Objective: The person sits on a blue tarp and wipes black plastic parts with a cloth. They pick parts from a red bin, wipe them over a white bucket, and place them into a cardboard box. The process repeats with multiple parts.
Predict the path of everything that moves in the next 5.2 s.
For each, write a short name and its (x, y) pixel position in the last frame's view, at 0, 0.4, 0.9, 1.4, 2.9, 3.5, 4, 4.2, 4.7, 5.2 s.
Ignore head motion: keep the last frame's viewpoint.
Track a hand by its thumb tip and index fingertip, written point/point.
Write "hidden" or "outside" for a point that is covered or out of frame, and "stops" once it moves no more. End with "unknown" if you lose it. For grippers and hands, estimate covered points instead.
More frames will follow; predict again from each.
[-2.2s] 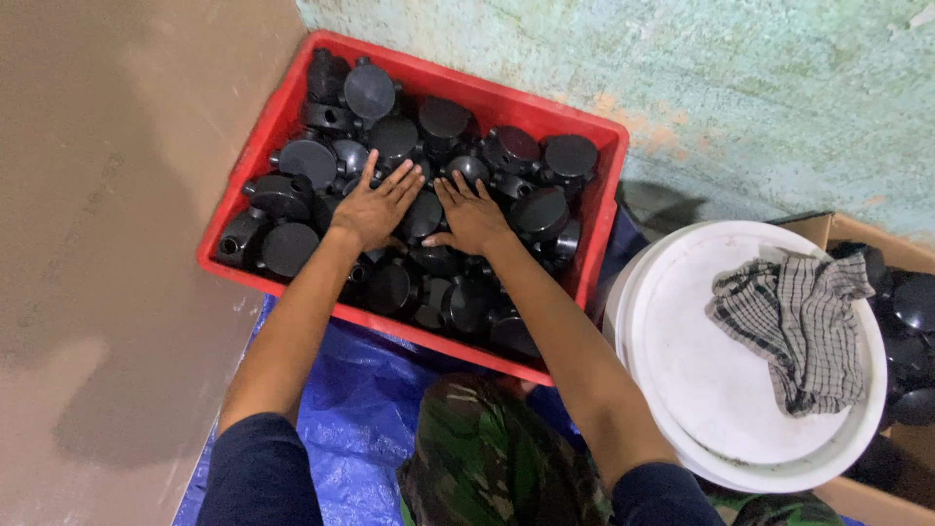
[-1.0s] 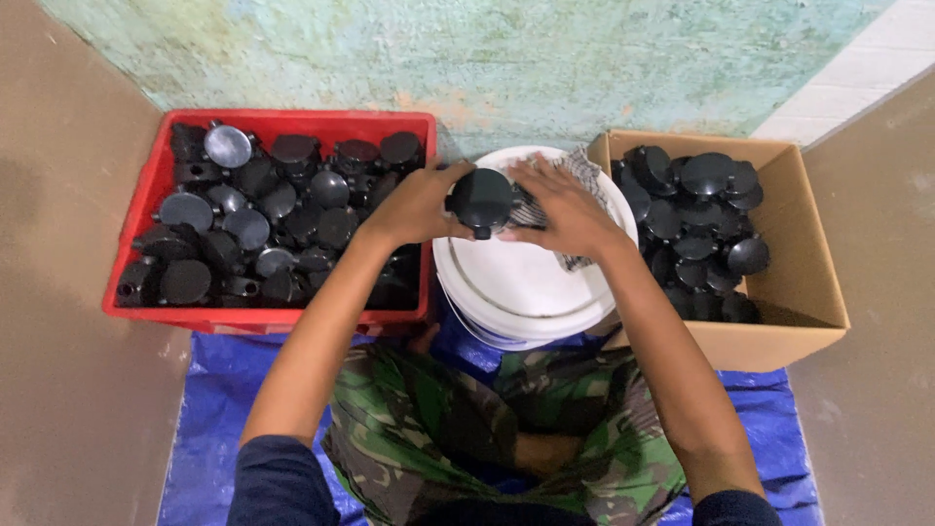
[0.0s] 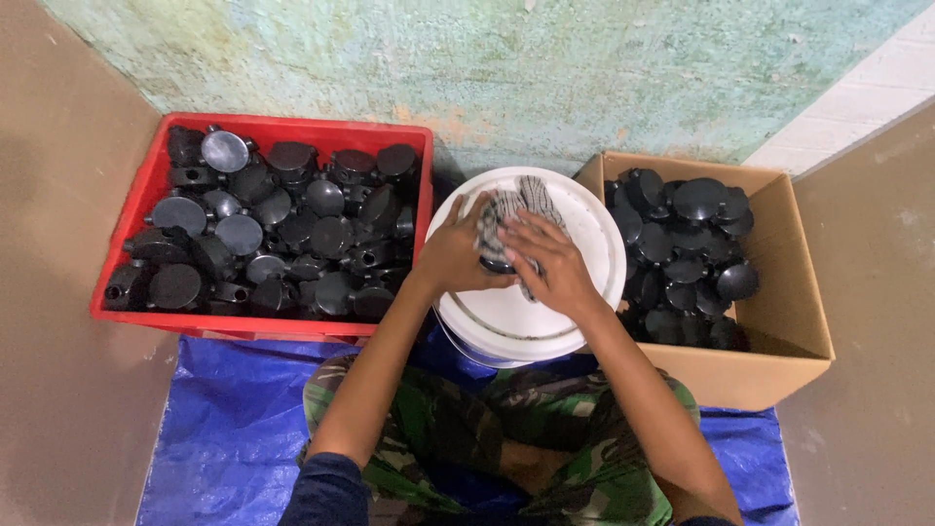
right hand: (505, 252)/(496, 237) (505, 256)/(499, 218) (512, 247)/(510, 215) (511, 250)/(508, 223) (512, 252)/(505, 222) (507, 262)/(495, 237) (507, 264)/(494, 239) (516, 247)/(507, 218) stops

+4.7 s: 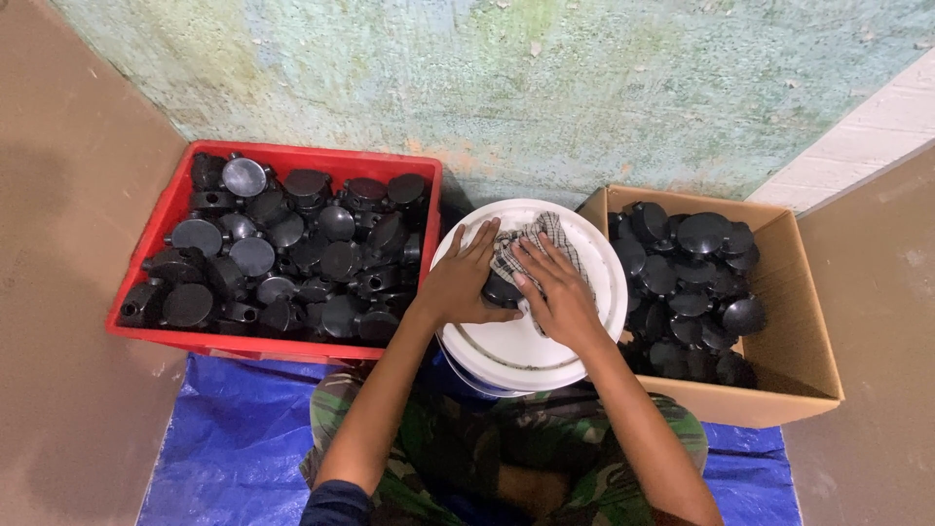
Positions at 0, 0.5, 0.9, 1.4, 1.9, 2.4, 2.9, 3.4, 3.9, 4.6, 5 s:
right hand: (516, 278)/(510, 250) (515, 279)/(507, 254) (512, 280)/(507, 254) (511, 280)/(505, 254) (511, 280)/(506, 252) (508, 286)/(498, 263) (504, 288)/(491, 267) (501, 294)/(489, 274) (495, 303)/(485, 278) (511, 281)/(508, 253) (509, 280)/(499, 256)

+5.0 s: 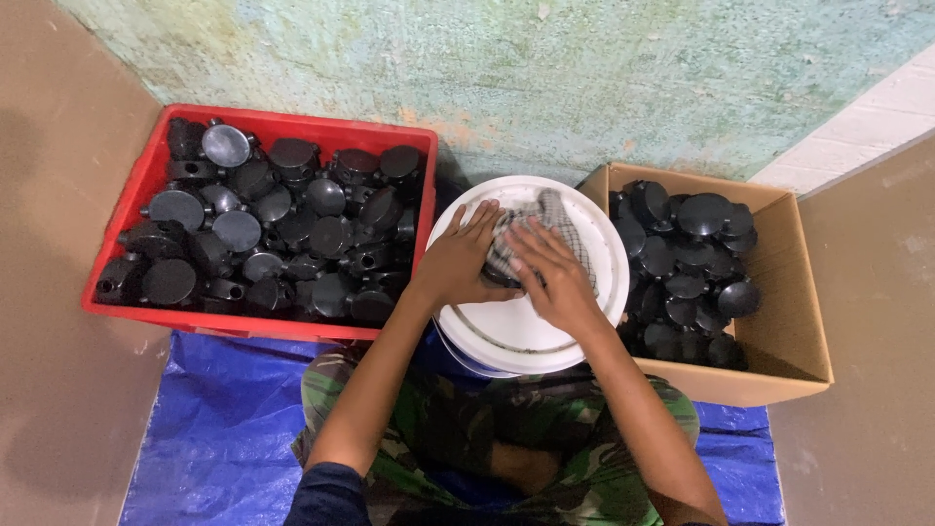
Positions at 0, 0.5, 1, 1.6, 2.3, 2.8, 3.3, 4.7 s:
right hand: (510, 262)/(501, 236) (514, 260)/(506, 234) (515, 260)/(509, 234) (507, 275)/(492, 255) (514, 260)/(505, 234) (514, 261)/(506, 233) (517, 256)/(514, 231) (521, 255)/(517, 230)

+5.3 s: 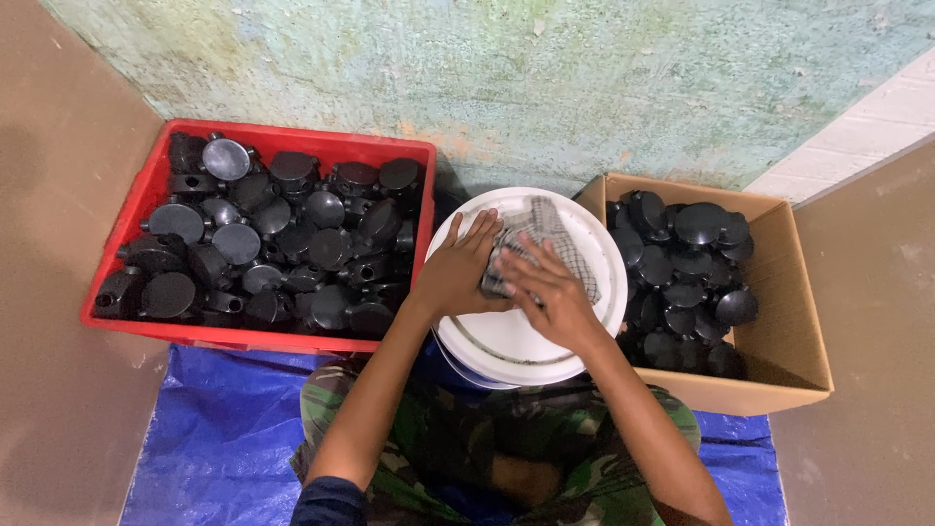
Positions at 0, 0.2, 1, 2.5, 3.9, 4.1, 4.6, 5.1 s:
right hand: (504, 287)/(492, 268) (510, 274)/(502, 248) (504, 291)/(492, 271) (507, 278)/(499, 255) (503, 288)/(491, 268) (509, 274)/(513, 241) (501, 286)/(506, 246) (498, 295)/(496, 258)

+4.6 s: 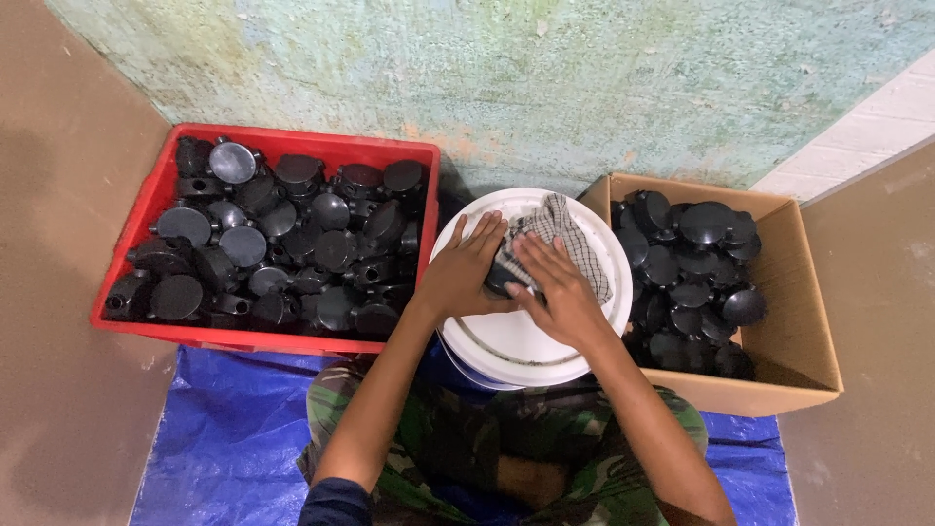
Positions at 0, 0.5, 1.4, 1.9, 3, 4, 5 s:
grey checkered cloth: (552, 245) (550, 246) (531, 261) (530, 267) stops
right hand: (506, 287)/(510, 247) (502, 296)/(500, 259) (521, 272)/(531, 252) (511, 288)/(504, 258) (507, 292)/(500, 275) (514, 274)/(511, 253) (519, 269)/(521, 252)

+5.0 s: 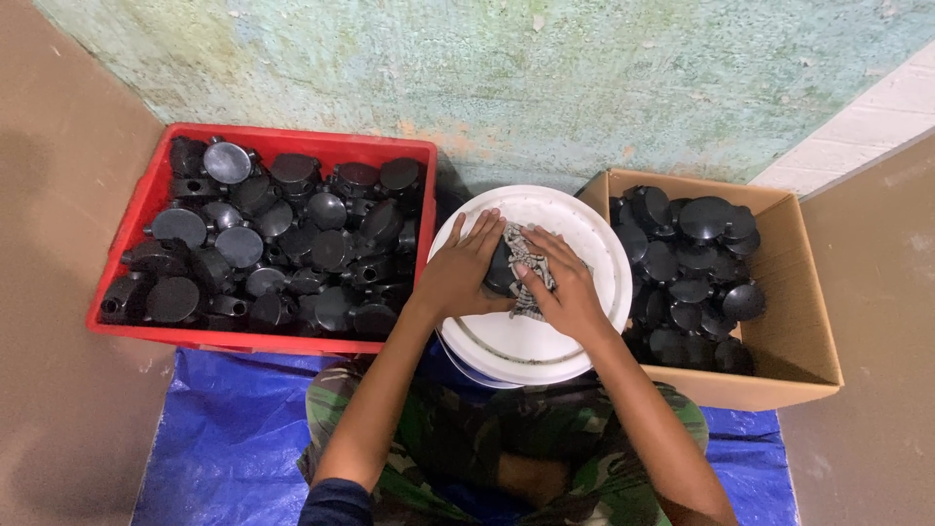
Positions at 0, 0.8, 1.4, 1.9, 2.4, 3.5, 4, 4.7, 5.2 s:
right hand: (518, 267)/(519, 249) (510, 283)/(502, 262) (521, 267)/(521, 249) (515, 276)/(516, 254) (513, 277)/(514, 256) (507, 285)/(503, 265) (514, 282)/(505, 260) (515, 278)/(511, 259) (512, 288)/(504, 264)

